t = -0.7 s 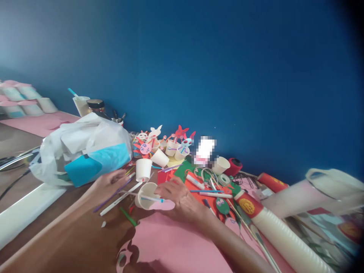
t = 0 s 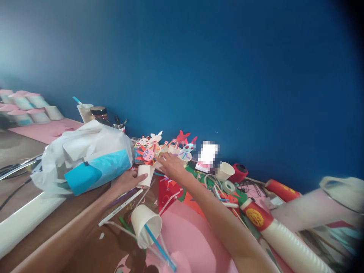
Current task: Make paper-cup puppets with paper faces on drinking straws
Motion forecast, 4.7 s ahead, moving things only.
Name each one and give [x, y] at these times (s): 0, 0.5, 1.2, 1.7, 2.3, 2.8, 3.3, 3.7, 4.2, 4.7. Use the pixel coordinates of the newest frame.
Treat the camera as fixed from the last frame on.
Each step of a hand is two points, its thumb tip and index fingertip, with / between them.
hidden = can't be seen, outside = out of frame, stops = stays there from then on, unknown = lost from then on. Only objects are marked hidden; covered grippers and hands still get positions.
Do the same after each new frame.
paper cup with orange and blue straws: [145, 176] [144, 179] [141, 176] [123, 165] [121, 164] [120, 163] [146, 170] [190, 176] [186, 173] [193, 178]
cup puppet with pink face: [152, 157] [160, 159] [170, 158] [166, 158] [167, 155] stops
red-orange paper bunny face: hidden [144, 164] [144, 164] [144, 164] [141, 166] [157, 167] [203, 170] [254, 171] [229, 177] hidden
left hand: [146, 175]/[140, 183] [145, 179]/[142, 180] [141, 181]/[139, 172] [125, 169]/[121, 162] [124, 169]/[119, 165] [121, 169]/[117, 164] [146, 175]/[147, 157] [190, 180]/[190, 169] [186, 175]/[188, 169] [191, 188]/[193, 188]
right hand: [161, 167]/[155, 159] [163, 165]/[163, 164] [174, 162]/[175, 162] [168, 160]/[169, 157] [144, 182]/[143, 178] [146, 179]/[145, 171] [204, 178]/[196, 171] [241, 176]/[237, 165] [206, 189]/[210, 171] [194, 189]/[196, 177]

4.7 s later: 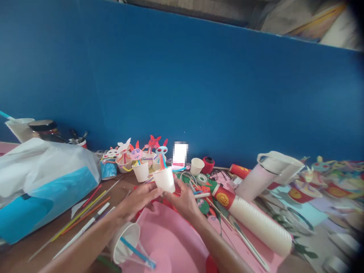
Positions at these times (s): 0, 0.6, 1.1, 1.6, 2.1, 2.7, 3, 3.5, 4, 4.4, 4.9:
paper cup with orange and blue straws: [164, 181] [152, 194] [150, 197] [135, 202] [141, 211] [141, 217] [140, 217] [147, 211] [148, 213] [149, 214] [149, 216]
red-orange paper bunny face: hidden hidden hidden [175, 180] [172, 177] [158, 182] [152, 185] [159, 170] [160, 173] [164, 168] [159, 172]
left hand: [162, 191]/[166, 190] [145, 170]/[150, 167] [147, 171]/[149, 176] [144, 173]/[149, 169] [155, 183]/[161, 181] [157, 189]/[158, 194] [157, 184]/[149, 195] [158, 178]/[160, 186] [161, 186]/[162, 188] [161, 186]/[162, 189] [161, 186]/[164, 187]
right hand: [166, 192]/[168, 179] [155, 208]/[157, 189] [155, 209]/[155, 191] [182, 180]/[182, 172] [179, 175]/[174, 176] [165, 173]/[157, 174] [159, 173]/[153, 174] [166, 173]/[165, 172] [165, 175]/[168, 178] [168, 171]/[171, 175] [165, 175]/[169, 179]

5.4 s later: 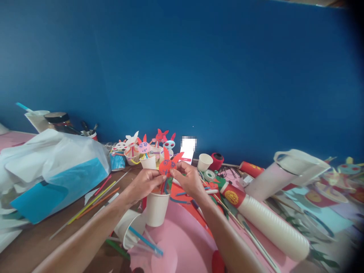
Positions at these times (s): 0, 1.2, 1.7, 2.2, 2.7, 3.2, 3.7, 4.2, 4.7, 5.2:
paper cup with orange and blue straws: [156, 209] [158, 212] [157, 206] [158, 207] [161, 204] [162, 206] [162, 204] [160, 198] [160, 202] [159, 206]
left hand: [169, 178]/[171, 184] [168, 180]/[173, 183] [165, 173]/[169, 177] [166, 177]/[169, 182] [166, 179]/[167, 185] [167, 179]/[168, 187] [166, 179]/[167, 184] [165, 174]/[164, 181] [166, 178]/[166, 184] [166, 179]/[166, 185]
right hand: [172, 170]/[175, 174] [169, 174]/[166, 174] [171, 168]/[169, 175] [168, 174]/[167, 176] [171, 171]/[168, 170] [169, 171]/[166, 173] [169, 171]/[166, 172] [175, 163]/[173, 168] [172, 167]/[174, 161] [174, 169]/[182, 150]

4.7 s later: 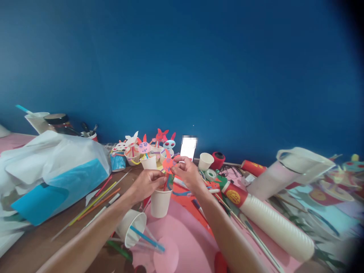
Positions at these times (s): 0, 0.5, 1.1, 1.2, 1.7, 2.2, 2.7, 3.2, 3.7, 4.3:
paper cup with orange and blue straws: [160, 202] [159, 206] [158, 204] [158, 204] [158, 204] [155, 206] [156, 203] [164, 200] [179, 186] [178, 191]
red-orange paper bunny face: [168, 164] [169, 165] [169, 165] [170, 165] [170, 169] [168, 170] [166, 165] [173, 164] [191, 155] [187, 157]
left hand: [167, 179]/[167, 184] [167, 179]/[166, 185] [167, 179]/[166, 185] [167, 179]/[166, 184] [165, 179]/[164, 185] [165, 178]/[159, 186] [164, 174]/[162, 183] [163, 175]/[167, 172] [169, 183]/[169, 194] [176, 192]/[181, 181]
right hand: [172, 167]/[175, 161] [174, 169]/[183, 150] [173, 171]/[181, 151] [173, 171]/[182, 150] [173, 172]/[181, 149] [171, 174]/[178, 150] [171, 167]/[168, 173] [173, 169]/[170, 170] [191, 159]/[189, 164] [187, 161]/[182, 161]

